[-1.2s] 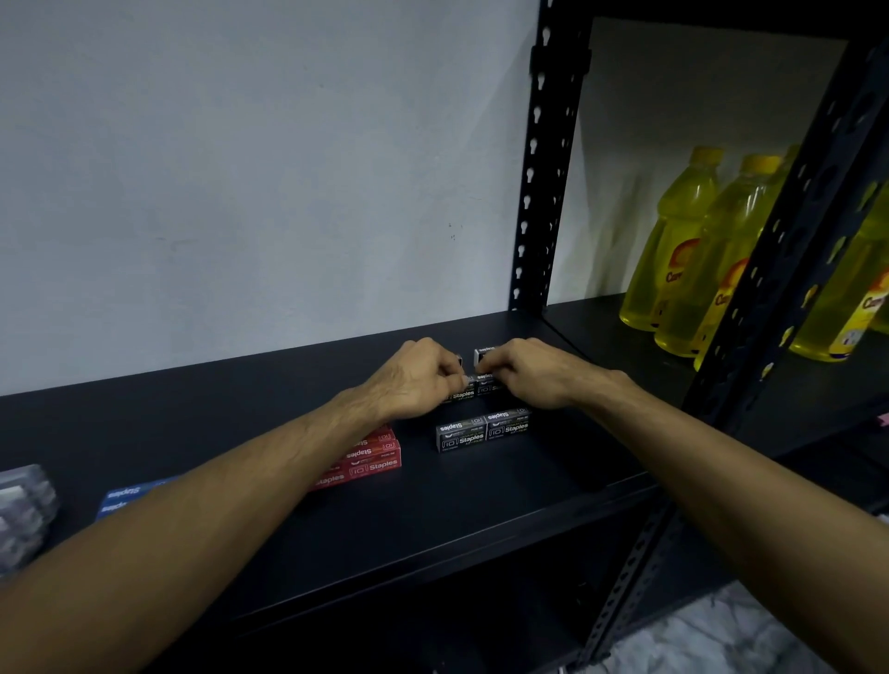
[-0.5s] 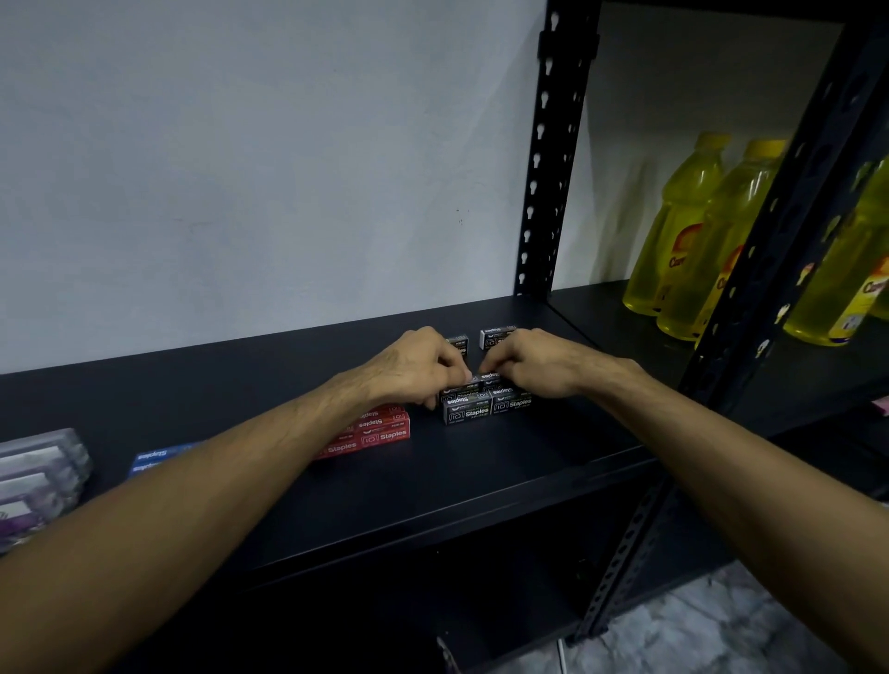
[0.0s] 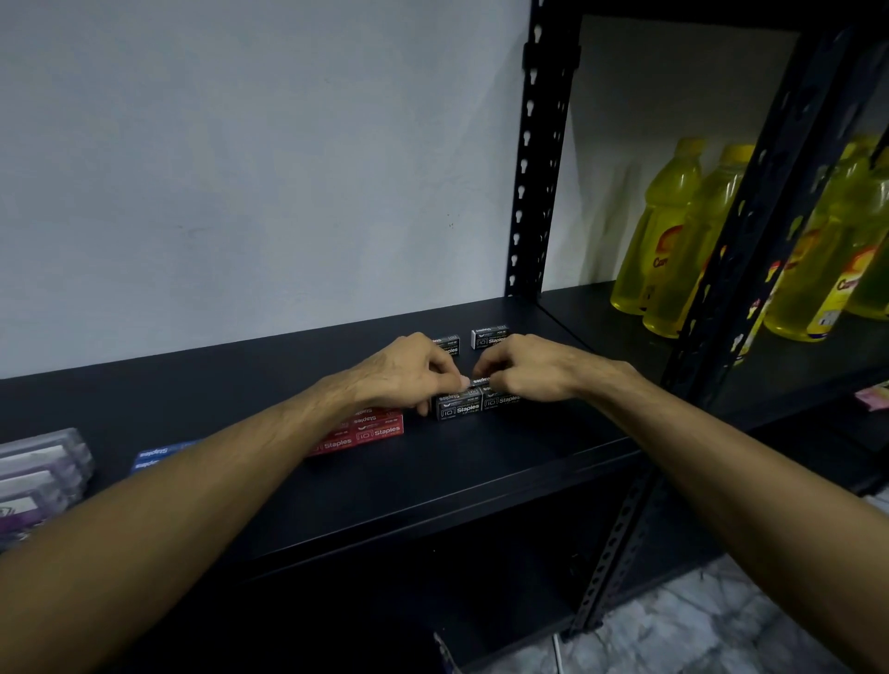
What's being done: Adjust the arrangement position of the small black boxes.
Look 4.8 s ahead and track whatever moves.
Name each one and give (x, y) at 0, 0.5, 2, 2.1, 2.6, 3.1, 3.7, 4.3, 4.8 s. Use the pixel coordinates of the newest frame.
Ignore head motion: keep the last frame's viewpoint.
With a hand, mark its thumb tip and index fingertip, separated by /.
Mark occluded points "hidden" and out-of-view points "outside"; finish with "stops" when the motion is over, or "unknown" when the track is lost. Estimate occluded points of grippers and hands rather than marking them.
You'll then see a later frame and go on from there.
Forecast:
small black staples box: (446, 345) (446, 345) (446, 345) (446, 345) (452, 340) (453, 342) (447, 352) (448, 376) (455, 380)
small black staples box: (489, 336) (489, 336) (489, 336) (489, 336) (474, 341) (471, 342) (472, 349) (476, 371) (479, 376)
left hand: (471, 379)/(463, 388) (468, 412)/(465, 392) (442, 334)/(436, 333) (442, 338)/(437, 328) (449, 342)/(450, 342) (450, 344)/(452, 343) (445, 340)/(450, 349) (448, 366)/(455, 378) (449, 371)/(458, 384)
right hand: (491, 383)/(470, 382) (499, 402)/(475, 389) (503, 333)/(486, 313) (500, 330)/(482, 308) (489, 333)/(469, 337) (483, 332)/(462, 337) (485, 335)/(461, 342) (492, 356)/(467, 377) (494, 362)/(471, 384)

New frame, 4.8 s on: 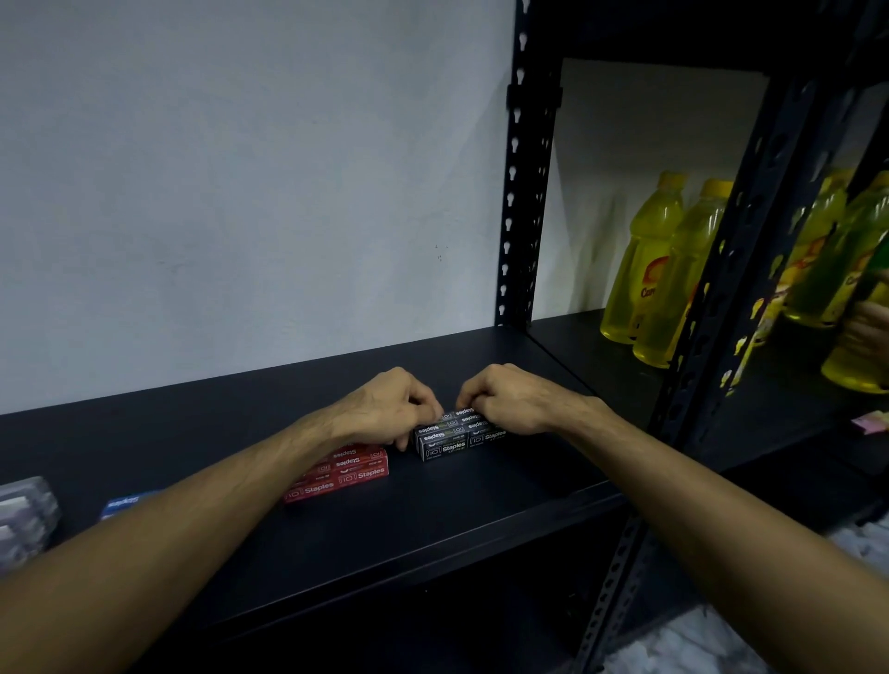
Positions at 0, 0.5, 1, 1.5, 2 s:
left hand: (436, 408)/(445, 421) (467, 433)/(454, 420) (458, 448)/(450, 423) (455, 446)/(449, 425) (464, 440)/(452, 401)
right hand: (482, 398)/(459, 420) (465, 426)/(455, 418) (484, 443)/(460, 425) (482, 437)/(462, 430) (477, 444)/(451, 401)

